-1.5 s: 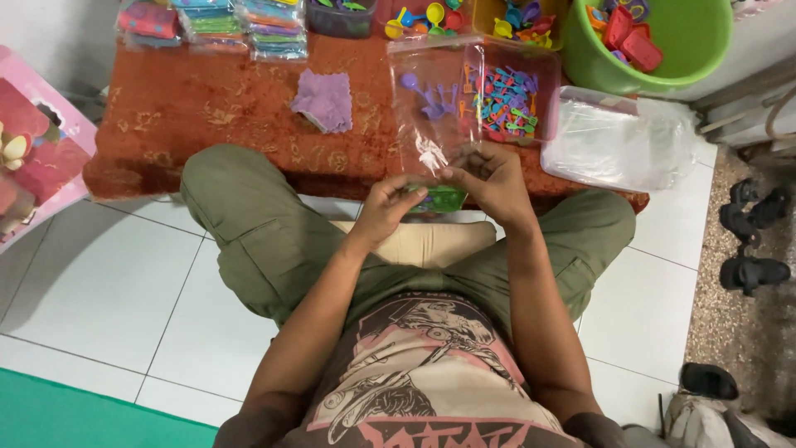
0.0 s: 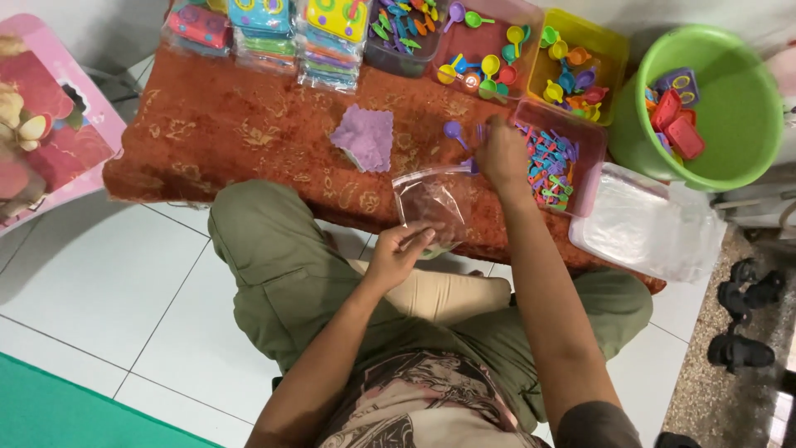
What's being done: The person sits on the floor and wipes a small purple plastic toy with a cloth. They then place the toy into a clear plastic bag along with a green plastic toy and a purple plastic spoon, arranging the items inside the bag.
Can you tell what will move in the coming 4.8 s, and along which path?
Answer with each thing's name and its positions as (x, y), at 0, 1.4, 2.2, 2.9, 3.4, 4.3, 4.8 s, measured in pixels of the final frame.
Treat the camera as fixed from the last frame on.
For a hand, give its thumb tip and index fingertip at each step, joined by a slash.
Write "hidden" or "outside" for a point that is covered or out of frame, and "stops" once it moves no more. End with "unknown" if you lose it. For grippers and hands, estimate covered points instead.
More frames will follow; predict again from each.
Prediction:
clear plastic bag: (432, 212) (486, 252) (502, 274) (503, 281) (493, 279) (488, 276) (499, 265)
green plastic toy: (433, 250) (465, 297) (478, 310) (481, 312) (478, 308) (473, 319) (462, 285)
bunch of purple toy cutlery: (481, 132) (547, 262) (542, 276) (526, 292) (509, 296) (491, 281) (503, 262)
left hand: (440, 234)/(446, 226) (476, 276)/(487, 272) (488, 296)/(501, 291) (488, 295)/(504, 293) (485, 292)/(499, 284) (492, 300)/(504, 285) (469, 297)/(483, 272)
right hand: (488, 147)/(491, 128) (564, 266)/(568, 258) (567, 267)/(557, 260) (537, 271)/(530, 271) (513, 276)/(513, 278) (527, 273)/(543, 232) (534, 260)/(542, 249)

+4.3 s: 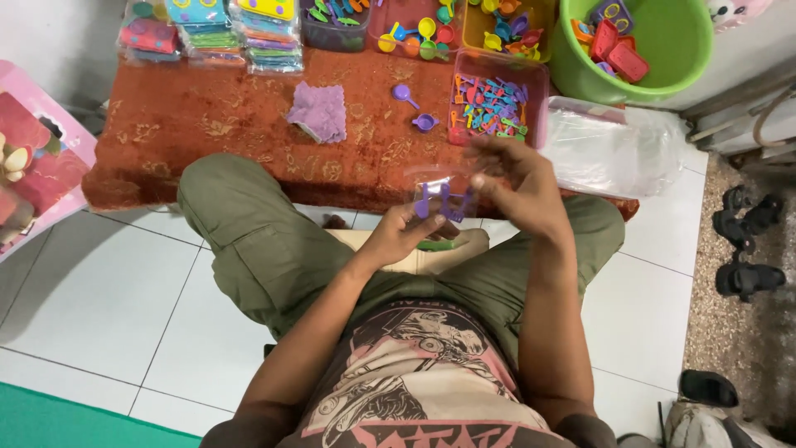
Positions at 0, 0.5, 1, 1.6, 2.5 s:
clear plastic bag: (442, 202) (449, 188) (435, 170) stops
green plastic toy: (435, 245) (424, 221) (427, 223) (428, 232) (429, 232)
bunch of purple toy cutlery: (443, 203) (451, 183) (432, 195) (428, 206) (424, 215)
left hand: (448, 222)/(459, 208) (433, 231)/(442, 205) (429, 224)/(436, 210) (430, 229)/(436, 219) (425, 239)/(430, 233)
right hand: (467, 181)/(475, 140) (472, 168)/(477, 156) (454, 183)/(462, 147) (446, 185)/(443, 179) (428, 203)/(428, 188)

